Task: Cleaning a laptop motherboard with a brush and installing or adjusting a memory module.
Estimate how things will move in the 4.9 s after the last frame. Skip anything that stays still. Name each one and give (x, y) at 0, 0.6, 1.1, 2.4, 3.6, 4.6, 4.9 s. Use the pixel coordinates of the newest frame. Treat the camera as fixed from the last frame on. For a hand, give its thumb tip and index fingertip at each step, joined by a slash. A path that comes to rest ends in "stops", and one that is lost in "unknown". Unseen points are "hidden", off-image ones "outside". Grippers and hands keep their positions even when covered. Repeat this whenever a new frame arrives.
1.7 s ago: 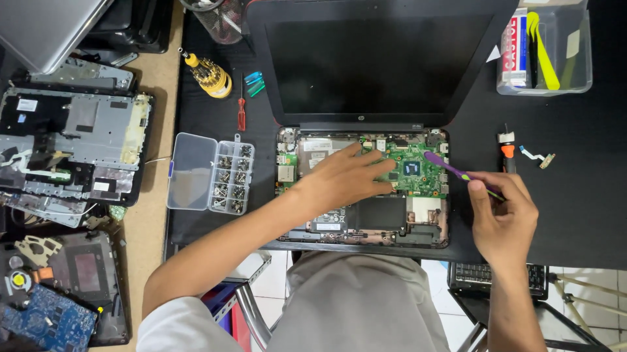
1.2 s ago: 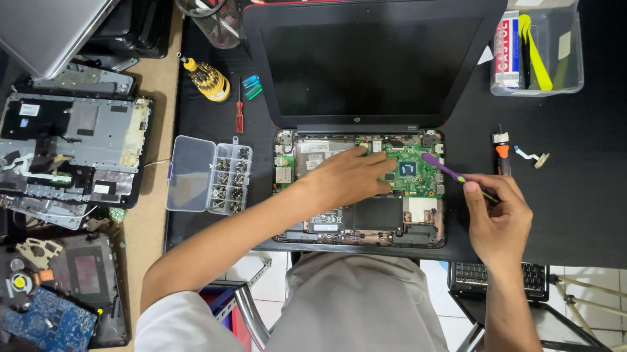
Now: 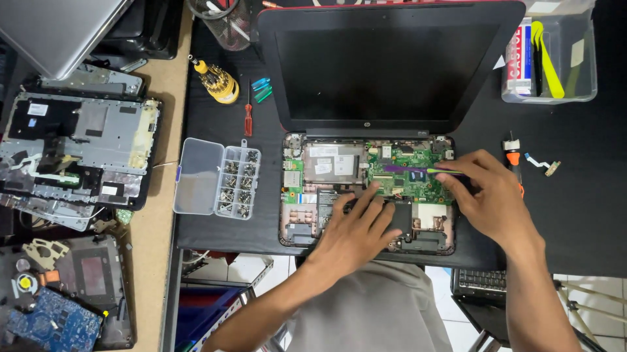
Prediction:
purple toothbrush: (423, 170) (408, 170) (421, 140) (412, 145) (415, 159) (413, 148) (425, 134)
left hand: (400, 232)/(389, 207) (402, 231)/(391, 213) (362, 171)/(367, 162) (366, 166)/(363, 166) (350, 183)/(357, 174) (352, 186)/(364, 184) (355, 176)/(358, 171)
right hand: (442, 177)/(436, 165) (423, 174)/(416, 166) (436, 147)/(433, 141) (426, 153)/(422, 146) (432, 163)/(430, 159) (425, 151)/(427, 148) (434, 142)/(435, 137)

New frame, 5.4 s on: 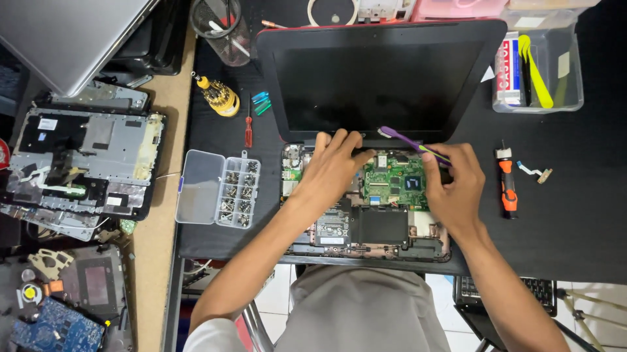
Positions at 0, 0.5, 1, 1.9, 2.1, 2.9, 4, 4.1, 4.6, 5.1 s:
purple toothbrush: (415, 145) (409, 149) (367, 161) (366, 168) (366, 167) (365, 169) (349, 163) (348, 165) (347, 167) (355, 160)
left hand: (351, 164)/(367, 158) (363, 155)/(359, 159) (363, 157)/(358, 161) (362, 155)/(351, 164) (361, 156)/(349, 166) (359, 154)/(348, 162) (355, 159)/(344, 164) stops
right hand: (426, 152)/(426, 147) (398, 156)/(408, 148) (381, 159)/(376, 152) (376, 159)/(376, 154) (376, 159)/(375, 153) (376, 159)/(374, 154) (373, 157)/(389, 157) (369, 155)/(386, 158) (370, 161)/(381, 157) (372, 160)/(369, 153)

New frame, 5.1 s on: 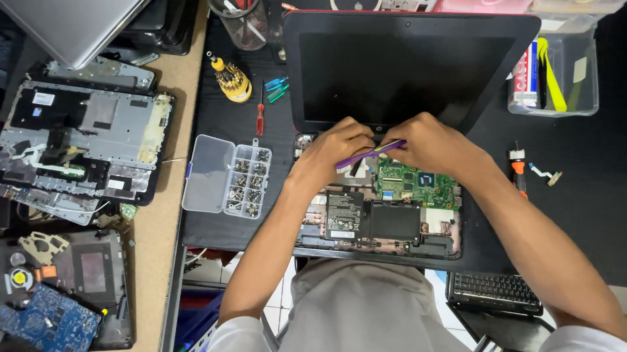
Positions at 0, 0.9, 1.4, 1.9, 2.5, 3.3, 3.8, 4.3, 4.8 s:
purple toothbrush: (370, 154) (430, 138) (419, 133) (421, 131) (419, 133) (420, 142) (404, 151) (371, 114) (378, 115)
orange and black screwdriver: (519, 178) (519, 178) (519, 178) (519, 178) (519, 178) (519, 178) (519, 178) (512, 174) (504, 169)
small white ribbon cable with connector board: (546, 175) (546, 175) (546, 175) (546, 175) (546, 175) (546, 175) (546, 175) (568, 173) (590, 192)
left hand: (377, 151)/(365, 154) (373, 146)/(384, 145) (375, 146)/(377, 148) (379, 146)/(373, 153) (375, 140)/(378, 146) (387, 159)/(384, 145) (418, 153)/(423, 149) (378, 115)/(379, 120) (381, 121)/(382, 122)
right hand: (389, 154)/(385, 147) (421, 142)/(422, 143) (418, 137)/(415, 142) (419, 135)/(419, 147) (417, 136)/(420, 150) (419, 144)/(416, 144) (405, 161)/(406, 160) (499, 134)/(503, 132) (501, 165)/(509, 158)

